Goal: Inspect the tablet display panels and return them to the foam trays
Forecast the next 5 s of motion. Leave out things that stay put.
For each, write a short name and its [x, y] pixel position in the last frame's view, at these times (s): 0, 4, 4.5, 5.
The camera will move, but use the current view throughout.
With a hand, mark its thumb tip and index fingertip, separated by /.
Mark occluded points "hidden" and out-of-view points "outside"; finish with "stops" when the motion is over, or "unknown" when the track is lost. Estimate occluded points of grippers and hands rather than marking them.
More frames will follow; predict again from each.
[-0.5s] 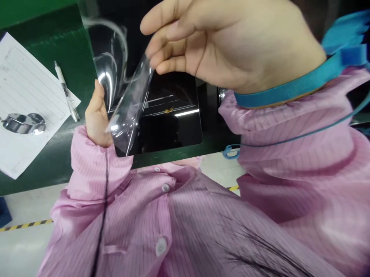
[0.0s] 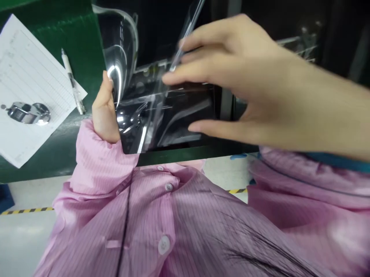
tablet display panel: [159, 73] [141, 56] stops
tablet display panel: hidden hidden [298, 15] [171, 7]

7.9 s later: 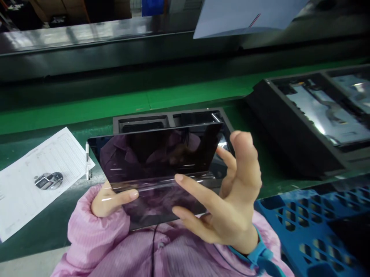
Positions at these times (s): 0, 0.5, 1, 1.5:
tablet display panel: [159, 173] [159, 173] [162, 175] [156, 162]
right hand: [175, 202]/[177, 178] [169, 199]/[190, 173] [170, 209]/[196, 176] [181, 221]/[190, 174]

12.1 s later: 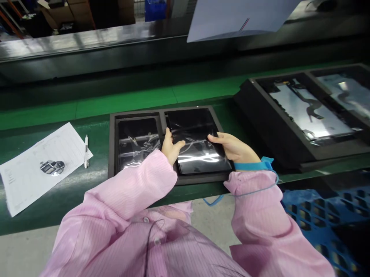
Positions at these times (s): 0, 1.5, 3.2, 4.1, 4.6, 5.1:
tablet display panel: [195, 141] [97, 104] stops
black foam tray: [318, 104] [318, 104] [204, 163] [179, 147] stops
tablet display panel: [304, 108] [304, 108] [167, 157] [139, 155] stops
left hand: [187, 143]/[173, 127] [126, 182]/[122, 169] [142, 176]/[141, 167] [66, 173]/[52, 166] [69, 175]/[57, 166] [74, 174]/[38, 166]
right hand: [204, 132]/[201, 139] [136, 134]/[138, 122] [287, 190]/[285, 184] unknown

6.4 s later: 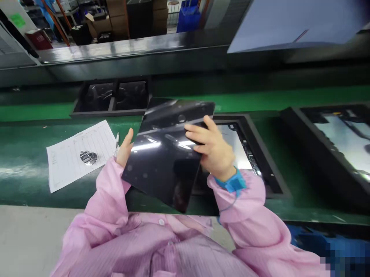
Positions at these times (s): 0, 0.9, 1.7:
tablet display panel: [168, 152] [169, 149] [178, 155]
left hand: [133, 128]/[145, 136] [154, 165]/[155, 159] [160, 180]/[160, 170]
right hand: [192, 144]/[193, 150] [201, 174]/[200, 180] [205, 145]/[203, 128]

